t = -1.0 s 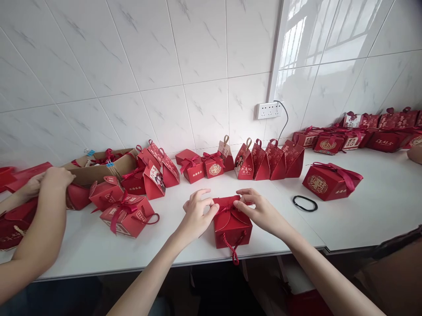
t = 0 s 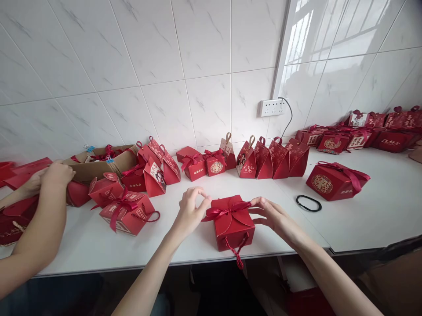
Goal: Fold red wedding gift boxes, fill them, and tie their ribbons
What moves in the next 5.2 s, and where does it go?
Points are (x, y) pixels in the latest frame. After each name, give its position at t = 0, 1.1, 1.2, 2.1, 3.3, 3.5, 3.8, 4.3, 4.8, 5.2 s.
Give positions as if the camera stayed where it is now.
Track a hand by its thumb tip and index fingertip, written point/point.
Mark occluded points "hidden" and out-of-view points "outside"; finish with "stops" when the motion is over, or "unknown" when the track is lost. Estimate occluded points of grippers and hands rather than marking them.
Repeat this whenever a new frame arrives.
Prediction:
red gift box with ribbon bow and rope handle: (233, 223) (235, 223) (236, 221) (230, 197) (227, 194) stops
left hand: (209, 198)/(209, 201) (230, 202)/(231, 206) (229, 201)/(229, 205) (230, 184)/(227, 187) (229, 185)/(227, 185) (230, 185)/(227, 184) (230, 183)/(227, 185) stops
right hand: (255, 197)/(247, 209) (256, 205)/(255, 209) (258, 208)/(256, 212) (232, 178)/(239, 186) (235, 179)/(234, 177) (236, 177)/(240, 180) (233, 179)/(234, 177) (235, 180)/(238, 181) (236, 181)/(249, 188) (238, 191)/(254, 200)

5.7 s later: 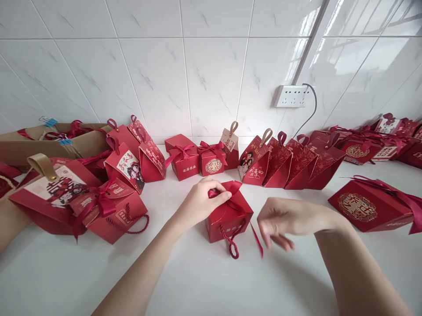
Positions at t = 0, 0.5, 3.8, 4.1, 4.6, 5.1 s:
red gift box with ribbon bow and rope handle: (228, 213) (227, 212) (229, 217) (226, 212) (226, 207) (223, 203)
left hand: (231, 192)/(227, 198) (217, 187)/(202, 200) (210, 197)/(204, 204) (210, 187)/(201, 198) (208, 183)/(199, 195) (206, 177)/(200, 191)
right hand: (253, 225)/(274, 247) (235, 179)/(249, 194) unknown

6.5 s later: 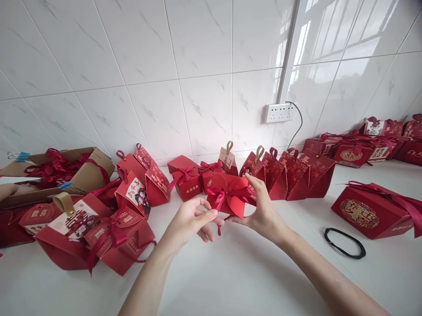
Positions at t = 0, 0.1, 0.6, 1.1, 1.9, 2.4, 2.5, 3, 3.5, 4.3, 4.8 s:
red gift box with ribbon bow and rope handle: (226, 193) (227, 192) (229, 192) (228, 193) (226, 206) (227, 206) (227, 205) (226, 205) (225, 214) (221, 214) (220, 214)
left hand: (219, 208)/(210, 214) (219, 208)/(211, 214) (222, 211)/(216, 223) (222, 228)/(213, 232) (216, 202)/(211, 213) (212, 200)/(212, 209) (211, 200)/(213, 208) (209, 200)/(212, 208) (215, 202)/(202, 188) (220, 210)/(212, 196) (220, 208)/(210, 197)
right hand: (229, 218)/(244, 174) (229, 217)/(246, 173) (229, 216)/(249, 172) (229, 219)/(246, 173) (239, 196)/(244, 205) (239, 193)/(241, 204) (240, 192)/(241, 204) (240, 192)/(241, 204) (237, 197)/(241, 206) (232, 242)/(231, 181) (240, 233)/(252, 244)

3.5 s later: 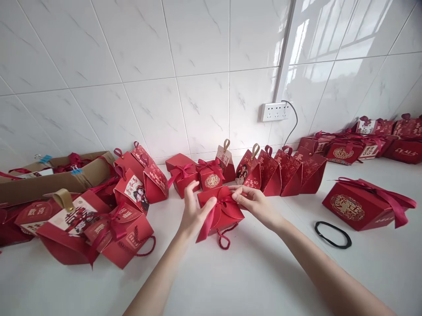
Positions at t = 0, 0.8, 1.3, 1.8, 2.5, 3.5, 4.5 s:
left hand: (212, 198)/(200, 185) (217, 205)/(209, 192) (217, 203)/(207, 193) (221, 208)/(208, 195) (222, 207)/(211, 195) (223, 210)/(225, 210) (225, 205)/(222, 210)
right hand: (233, 192)/(236, 202) (227, 235)/(227, 178) (235, 226)/(246, 237) (233, 239)/(247, 255) (230, 203)/(236, 210) (233, 202)/(233, 204) (240, 227)/(254, 240)

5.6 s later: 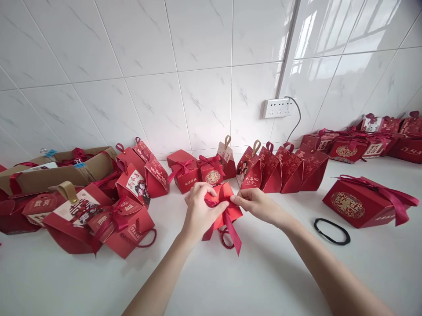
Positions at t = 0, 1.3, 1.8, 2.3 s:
red gift box with ribbon bow and rope handle: (223, 206) (217, 198) stops
left hand: (224, 201)/(215, 199) (207, 190)/(201, 194) (202, 194)/(202, 202) (201, 195)/(196, 204)
right hand: (229, 196)/(246, 208) (231, 188)/(235, 197) stops

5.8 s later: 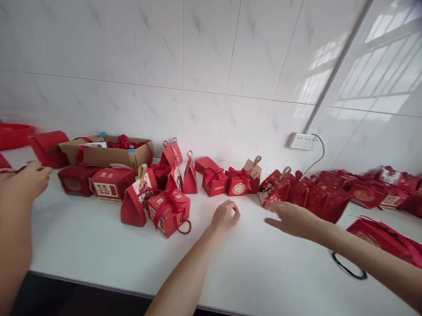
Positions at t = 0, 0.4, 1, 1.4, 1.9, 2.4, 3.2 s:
red gift box with ribbon bow and gold emblem: (215, 182) (212, 183) (251, 190) (252, 206) (241, 197) (241, 201) (252, 194)
right hand: (270, 217)/(270, 212) (207, 186)/(219, 178) (253, 206)/(259, 184) (268, 221)/(260, 199) (265, 204)/(267, 201) (265, 212)/(259, 193) (281, 205)/(255, 201)

